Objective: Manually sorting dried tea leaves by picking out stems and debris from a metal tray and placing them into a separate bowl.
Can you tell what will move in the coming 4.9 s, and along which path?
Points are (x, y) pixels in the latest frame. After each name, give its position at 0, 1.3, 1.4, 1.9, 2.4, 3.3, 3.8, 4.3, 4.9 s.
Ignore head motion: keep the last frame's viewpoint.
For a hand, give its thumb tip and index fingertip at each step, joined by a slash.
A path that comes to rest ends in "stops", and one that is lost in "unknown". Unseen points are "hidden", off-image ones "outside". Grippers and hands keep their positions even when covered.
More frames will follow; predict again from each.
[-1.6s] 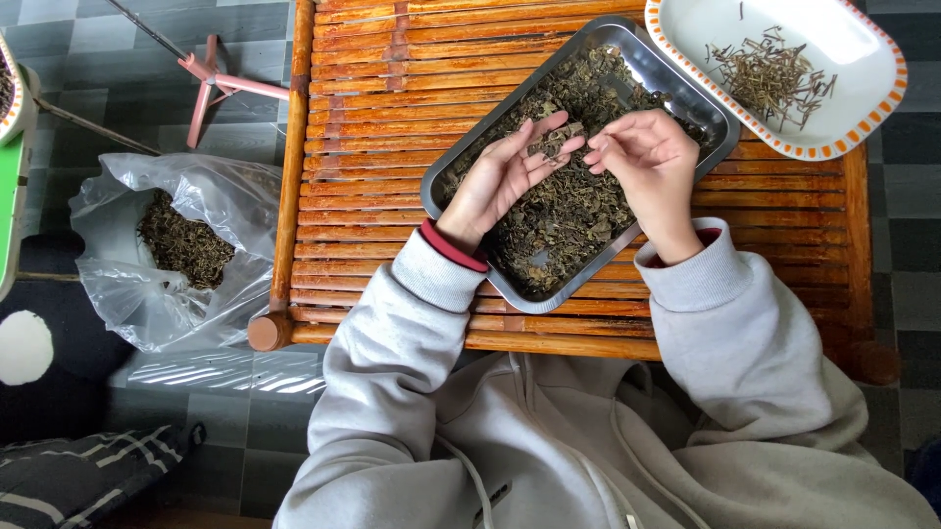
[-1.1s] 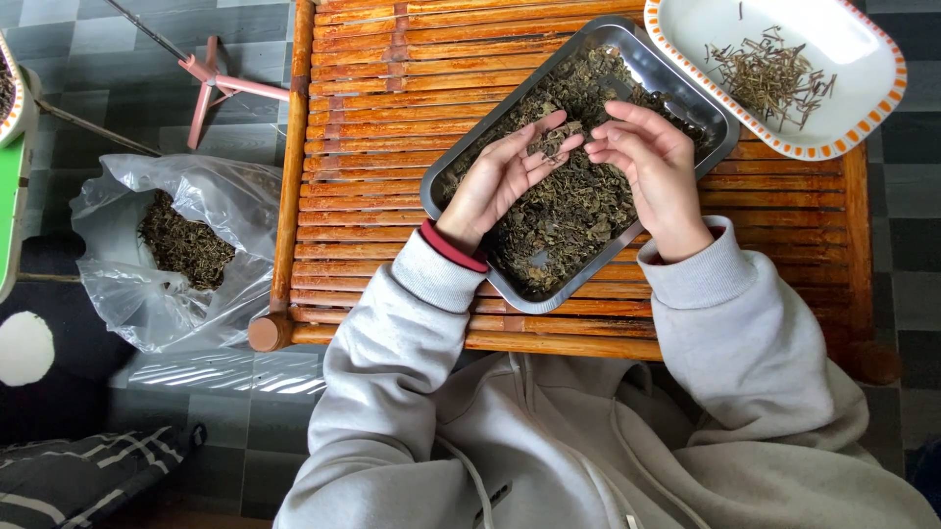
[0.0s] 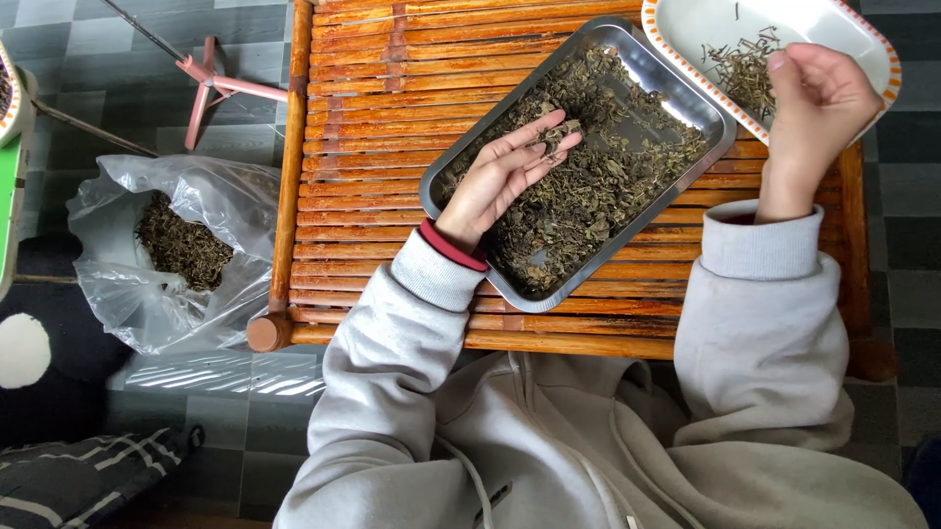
small handful of dried tea leaves: (554, 138) (558, 146) (556, 145) (552, 145) (544, 145) (549, 153) (553, 160) (555, 163) hidden
left hand: (543, 154)/(561, 114) (539, 151)/(564, 124) (533, 151)/(558, 129) (548, 158)/(566, 124) (551, 159)/(560, 122) (539, 139)/(571, 124) (543, 150)/(571, 134) (548, 155)/(572, 139) (573, 165)/(574, 163)
right hand: (774, 49)/(790, 45) (563, 166)/(564, 163) (566, 162)/(567, 160) (577, 153)/(578, 151) (582, 153)/(584, 153) (622, 116)/(628, 118) (573, 164)/(572, 161) (571, 170)/(573, 166) (579, 168)/(582, 165)

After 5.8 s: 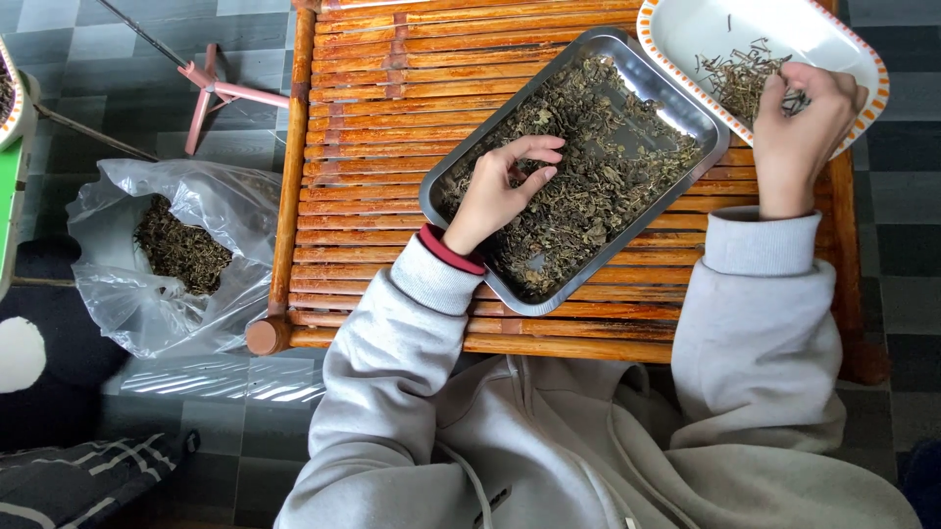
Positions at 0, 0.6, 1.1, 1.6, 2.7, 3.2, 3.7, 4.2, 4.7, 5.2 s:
left hand: (553, 172)/(563, 144) (564, 219)/(542, 138) (556, 204)/(550, 142) (547, 168)/(553, 141) (553, 169)/(556, 147) (555, 190)/(558, 172) (562, 184)/(563, 163) (557, 184)/(555, 181) (571, 199)/(576, 180) (560, 200)/(561, 184)
right hand: (780, 77)/(780, 67) (565, 180)/(586, 125) (555, 193)/(550, 151) (578, 159)/(571, 139) (589, 154)/(579, 135) (581, 172)/(578, 165) (577, 184)/(574, 168) (582, 175)/(580, 168) (598, 149)/(592, 142) (674, 97)/(674, 96)

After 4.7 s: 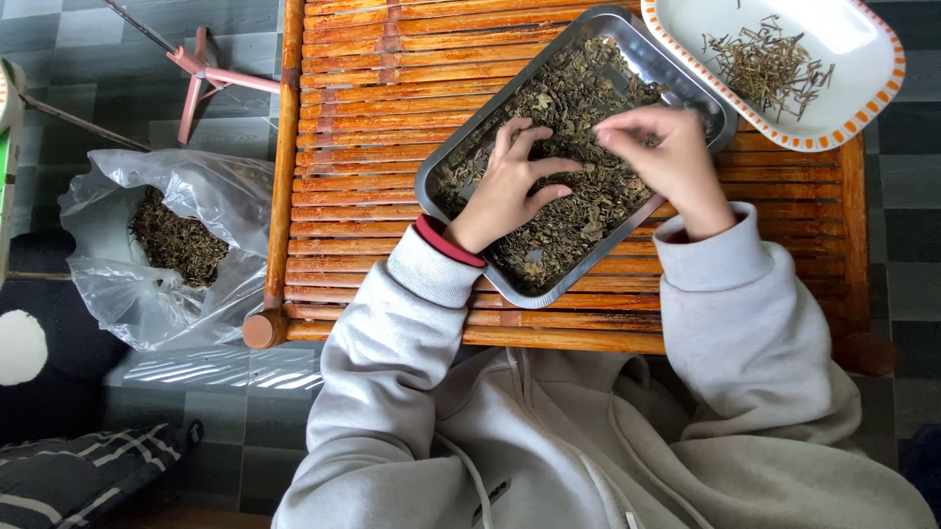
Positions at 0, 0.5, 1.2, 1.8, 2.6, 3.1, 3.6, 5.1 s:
left hand: (571, 190)/(576, 170) (560, 190)/(561, 173) (546, 189)/(561, 194) (558, 197)/(561, 188) (557, 200)/(556, 191) (557, 199)/(556, 189) (563, 180)/(551, 177) (563, 156)/(561, 156)
right hand: (600, 137)/(593, 130) (680, 81)/(680, 81) (579, 169)/(583, 165) (600, 141)/(598, 128) (584, 177)/(583, 172) (575, 193)/(574, 183) (583, 172)/(583, 169) (576, 153)/(572, 149)

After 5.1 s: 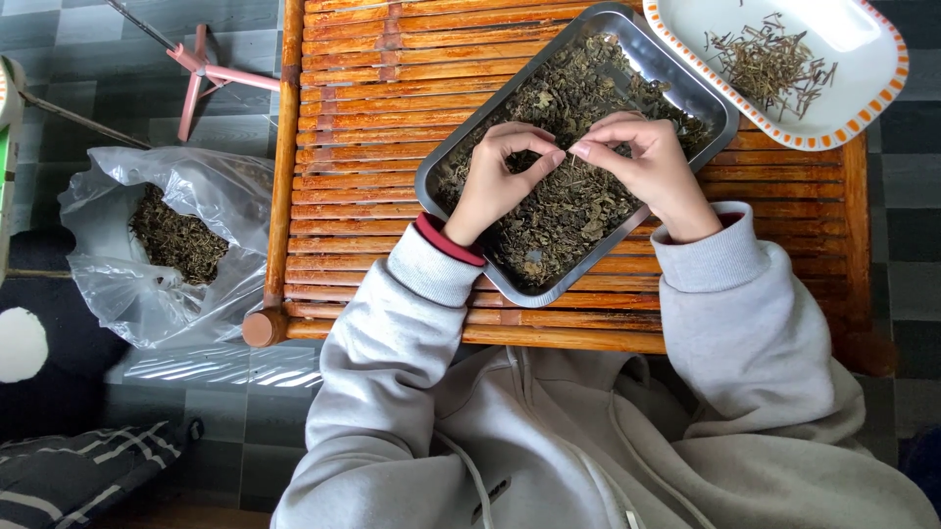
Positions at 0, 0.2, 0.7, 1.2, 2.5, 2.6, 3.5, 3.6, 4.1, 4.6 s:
thin pale tea stem: (568, 151) (577, 144) (571, 155) (568, 154) (560, 138) stops
left hand: (563, 155)/(562, 154) (562, 152)/(561, 153) (577, 166)/(577, 163) (576, 166)/(575, 160) (555, 145)/(557, 140) stops
right hand: (577, 152)/(572, 148) (582, 134)/(583, 129) (573, 143)/(567, 148) (568, 145)/(568, 142) (578, 197)/(581, 174) (572, 213)/(577, 189) (593, 155)/(593, 155) (595, 156)/(592, 156) (587, 183)/(587, 175) (582, 182)/(583, 176)

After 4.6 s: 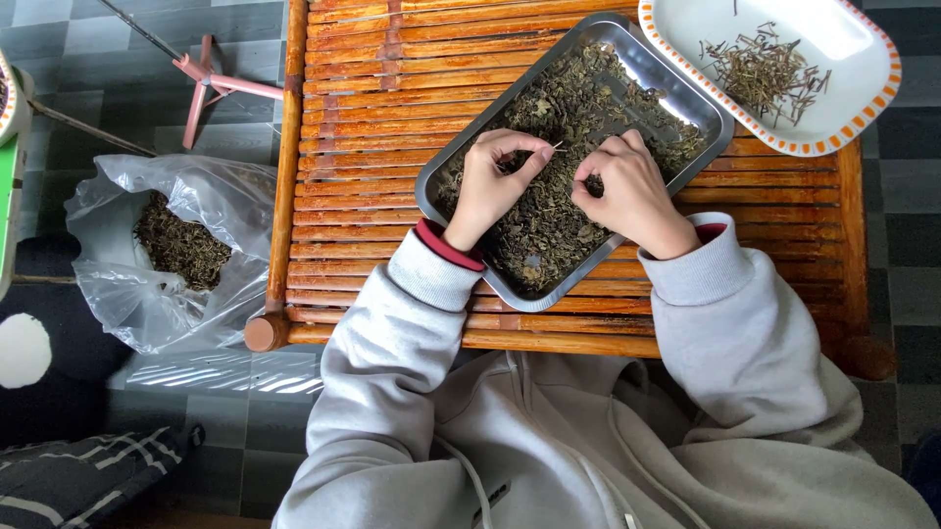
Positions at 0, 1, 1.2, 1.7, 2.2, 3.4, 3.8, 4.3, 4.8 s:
right hand: (580, 188)/(581, 182) (574, 157)/(564, 150) (574, 159)/(565, 151) (570, 192)/(566, 187) (563, 190)/(564, 188) (570, 166)/(569, 163) (564, 168)/(562, 151) (559, 168)/(551, 155) (566, 159)/(562, 156)

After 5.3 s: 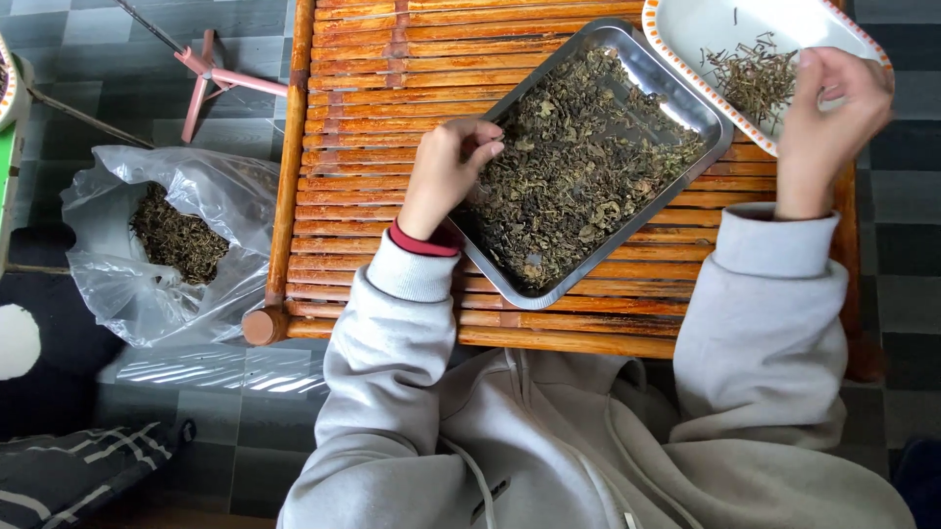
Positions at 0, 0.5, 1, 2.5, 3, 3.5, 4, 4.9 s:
left hand: (503, 148)/(501, 134) (496, 181)/(498, 158) (507, 160)/(507, 168) (486, 162)/(485, 149) (533, 226)/(508, 154) (539, 205)/(534, 158) (537, 193)/(538, 155) (551, 192)/(543, 153)
right hand: (812, 51)/(806, 55) (711, 79)/(706, 74) (576, 140)/(576, 133) (613, 126)/(621, 114) (545, 207)/(573, 144) (555, 201)/(558, 149) (555, 189)/(554, 149) (556, 191)/(550, 152)

